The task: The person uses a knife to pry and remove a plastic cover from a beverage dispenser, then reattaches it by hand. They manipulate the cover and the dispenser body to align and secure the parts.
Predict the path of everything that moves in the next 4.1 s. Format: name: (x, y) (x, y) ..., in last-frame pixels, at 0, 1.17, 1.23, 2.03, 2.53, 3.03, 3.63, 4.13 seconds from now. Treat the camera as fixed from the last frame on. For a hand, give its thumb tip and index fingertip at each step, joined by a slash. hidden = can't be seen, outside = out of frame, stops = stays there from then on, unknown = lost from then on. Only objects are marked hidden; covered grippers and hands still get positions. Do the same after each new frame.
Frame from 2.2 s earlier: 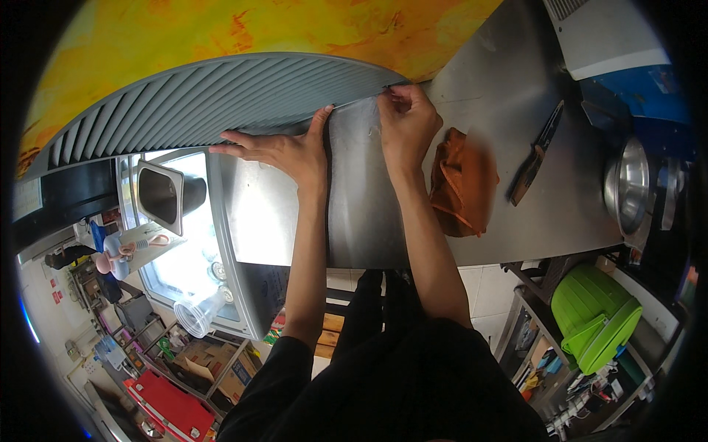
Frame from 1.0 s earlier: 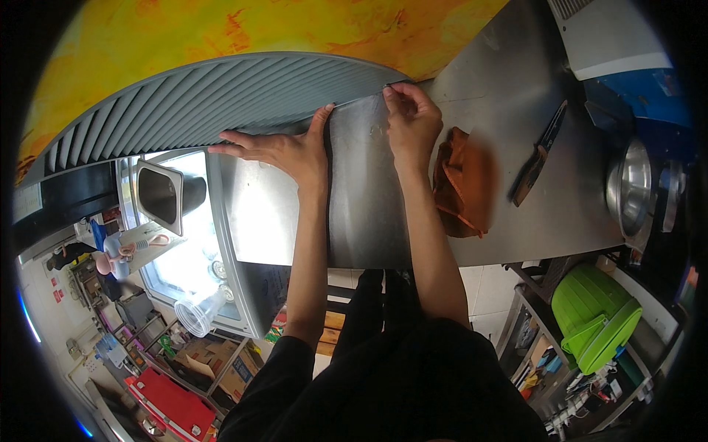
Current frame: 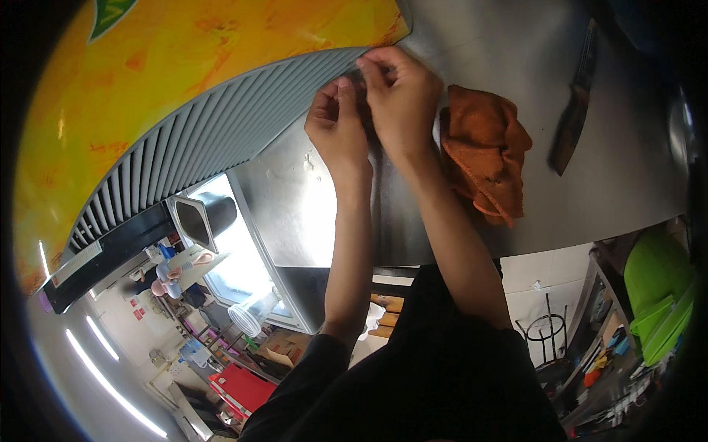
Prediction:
small metal screw: (358, 66) (376, 78) (376, 78) (373, 64) (347, 68) stops
left hand: (342, 83)/(351, 87) (276, 141)/(196, 179) (310, 123)/(215, 156) unknown
right hand: (368, 62)/(373, 61) (380, 41)/outside (378, 39)/outside (380, 70)/(379, 64) (360, 68)/(377, 62) (354, 70)/(360, 64) stops

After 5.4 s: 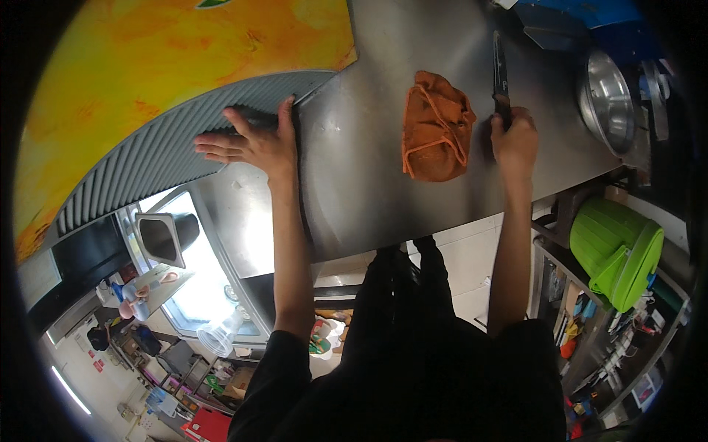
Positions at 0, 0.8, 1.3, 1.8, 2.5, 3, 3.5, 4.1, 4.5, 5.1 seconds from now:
black kitchen knife: (501, 88) (364, 147) (361, 147) (358, 147) (358, 153) (356, 155) (349, 153) (352, 159) (352, 150) (344, 151)
right hand: (499, 114)/(514, 110) (382, 187)/(391, 166) (379, 188)/(389, 167) (376, 187)/(385, 166) (376, 169)/(360, 184) (371, 164)/(365, 184) (365, 182)/(357, 189) (373, 197)/(384, 180) (379, 179)/(366, 197) (374, 183)/(371, 175)

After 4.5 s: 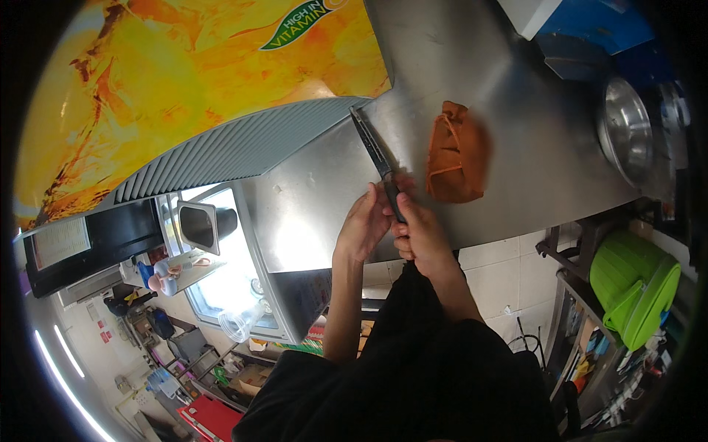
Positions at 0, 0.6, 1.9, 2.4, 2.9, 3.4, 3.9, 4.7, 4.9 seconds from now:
left hand: (377, 184)/(404, 181) (376, 182)/(393, 183) (376, 177)/(395, 177) (378, 182)/(397, 178) (380, 183)/(397, 181) (392, 179)/(404, 178) (375, 179)/(395, 177) (385, 175)/(391, 184) (373, 172)/(380, 185)
right hand: (404, 196)/(392, 211) (398, 199)/(397, 191) (388, 198)/(401, 181) (406, 185)/(389, 192) (389, 202)/(403, 186) (407, 186)/(399, 198) (407, 187)/(397, 192) (410, 179)/(400, 203) (401, 180)/(395, 201)

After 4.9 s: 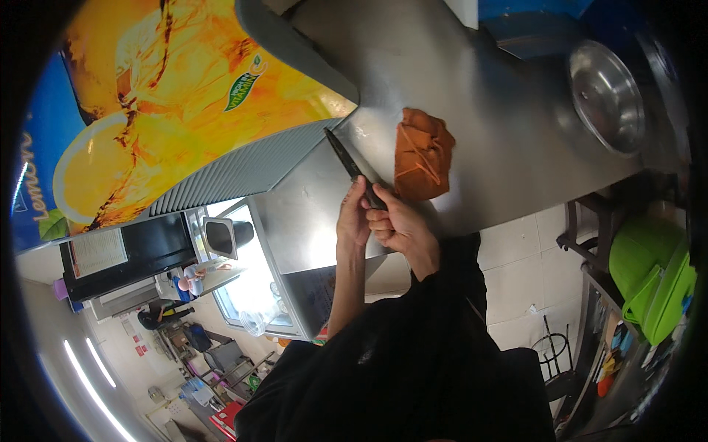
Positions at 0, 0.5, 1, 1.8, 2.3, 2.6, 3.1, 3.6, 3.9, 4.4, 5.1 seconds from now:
black kitchen knife: (354, 171) (366, 173) (486, 132) (486, 119) stops
small metal screw: hidden hidden hidden hidden (310, 196) (286, 181) stops
left hand: (356, 180)/(363, 191) (333, 188)/(343, 198) (631, 280)/(608, 296) (413, 260)/(448, 247) (291, 224)/(308, 213) (277, 207)/(289, 199) (281, 186)/(288, 181) stops
right hand: (376, 184)/(371, 203) (391, 184)/(381, 202) (522, 134)/(528, 130) (596, 67)/(597, 66) (314, 200)/(315, 194) (289, 185)/(290, 182) (289, 177)/(289, 174) stops

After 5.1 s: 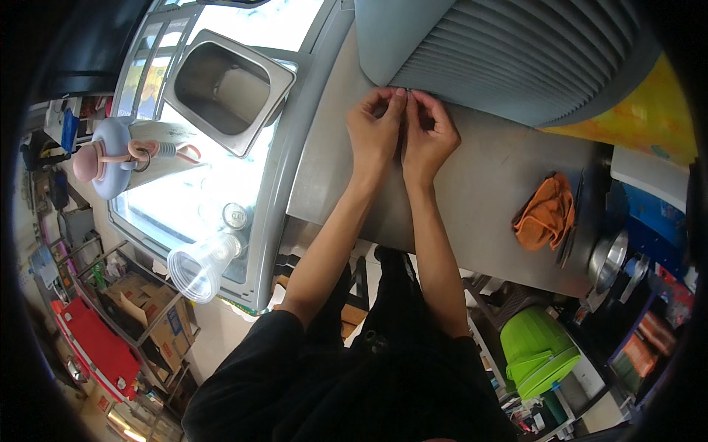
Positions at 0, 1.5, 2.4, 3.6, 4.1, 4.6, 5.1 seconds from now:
black kitchen knife: (574, 221) (574, 221) (569, 214) (501, 203) stops
left hand: (401, 94)/(404, 100) (404, 94)/(402, 96) (386, 88)/(387, 88) (410, 112)/(409, 120) (401, 97)/(403, 97) (395, 93)/(398, 92) (396, 94)/(398, 92)
right hand: (412, 99)/(416, 94) (414, 98)/(416, 94) (562, 245)/(574, 249) (427, 152)/(435, 141) (412, 96)/(413, 93) stops

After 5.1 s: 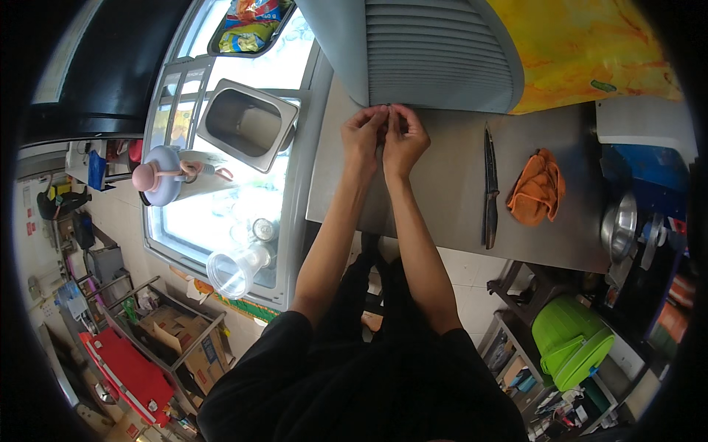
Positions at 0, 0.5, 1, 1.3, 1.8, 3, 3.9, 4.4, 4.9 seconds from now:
black kitchen knife: (490, 187) (490, 187) (490, 187) (490, 187) (490, 187) (490, 187) (490, 187) (431, 178) (410, 174)
right hand: (392, 108)/(394, 107) (394, 109)/(396, 108) (389, 111)/(391, 109) (390, 111)/(394, 109) (390, 112)/(392, 109) (391, 112)/(393, 110) (429, 143)/(442, 137) (433, 211)/(445, 200) (412, 205)/(422, 194)

